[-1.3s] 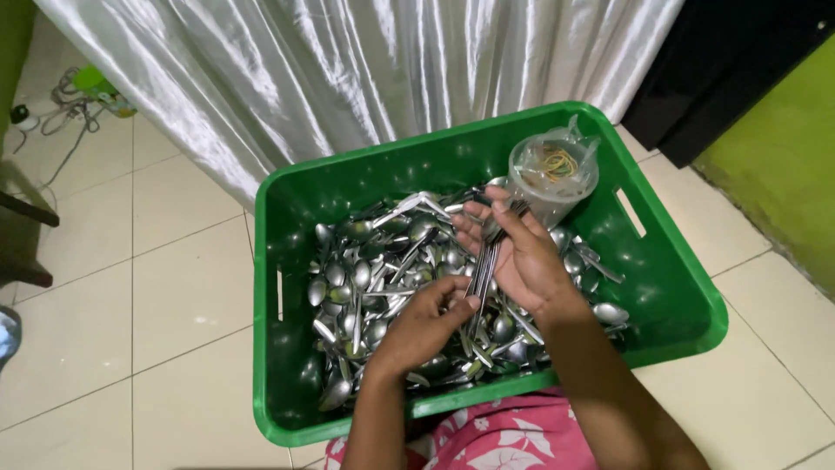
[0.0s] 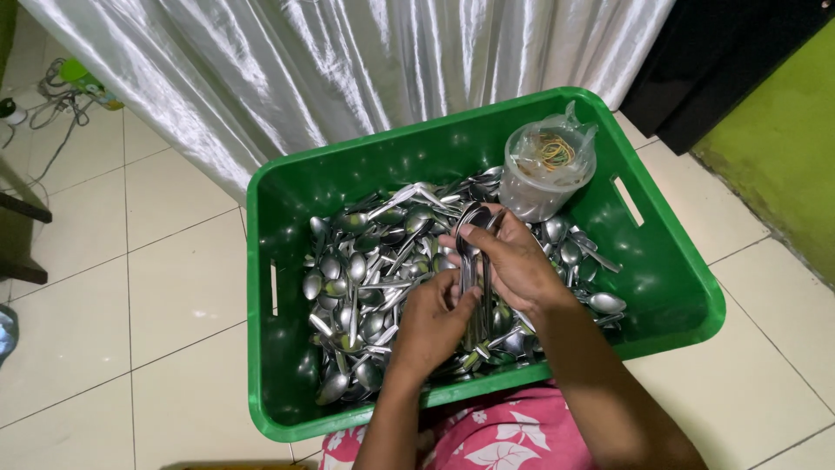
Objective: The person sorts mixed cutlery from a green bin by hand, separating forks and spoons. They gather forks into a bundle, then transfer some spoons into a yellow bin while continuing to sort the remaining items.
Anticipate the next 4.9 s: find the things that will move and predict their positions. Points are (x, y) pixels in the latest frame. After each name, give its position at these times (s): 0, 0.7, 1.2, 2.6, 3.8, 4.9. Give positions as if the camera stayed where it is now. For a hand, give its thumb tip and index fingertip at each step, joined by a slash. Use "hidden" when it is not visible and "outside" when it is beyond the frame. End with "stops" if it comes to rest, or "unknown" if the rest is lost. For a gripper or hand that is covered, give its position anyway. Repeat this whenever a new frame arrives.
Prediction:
bundle of steel cutlery: (475, 272) (474, 271) (476, 272) (483, 258) (495, 254) (488, 259)
left hand: (474, 296)/(473, 289) (479, 290)/(473, 287) (474, 276)/(478, 288) (484, 303)/(487, 319) (487, 284)/(500, 310) (484, 284)/(487, 306)
right hand: (467, 227)/(473, 212) (471, 227)/(472, 211) (478, 219)/(466, 205) (483, 215)/(478, 200) (514, 195)/(496, 191) (497, 207)/(493, 209)

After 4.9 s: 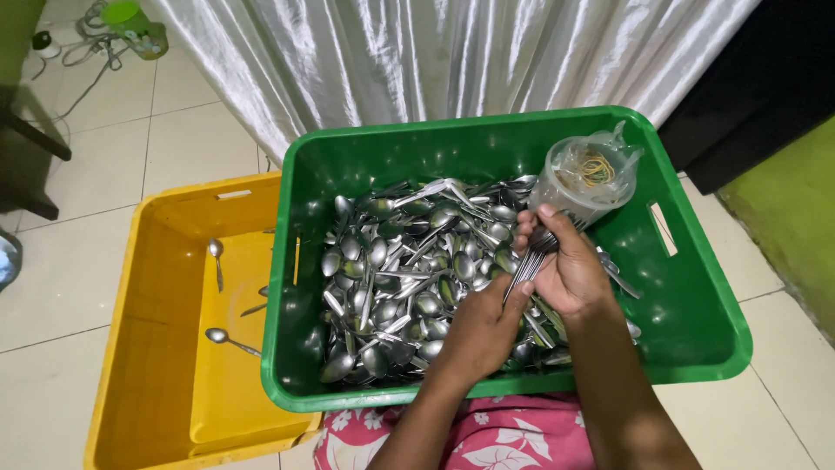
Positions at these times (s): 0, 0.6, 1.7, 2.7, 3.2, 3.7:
bundle of steel cutlery: (530, 261) (525, 249) (533, 244) hidden hidden hidden
steel spoon: hidden hidden hidden hidden (464, 203) (275, 247)
left hand: (527, 285)/(521, 308) (506, 270)/(519, 315) (535, 335)/(513, 340) (524, 332)/(514, 341) (534, 343)/(519, 350) (525, 336)/(511, 340)
right hand: (545, 211)/(540, 212) (523, 223)/(517, 208) (519, 239)/(530, 206) (399, 293)/(382, 242) (486, 225)/(481, 218) (406, 267)/(379, 254)

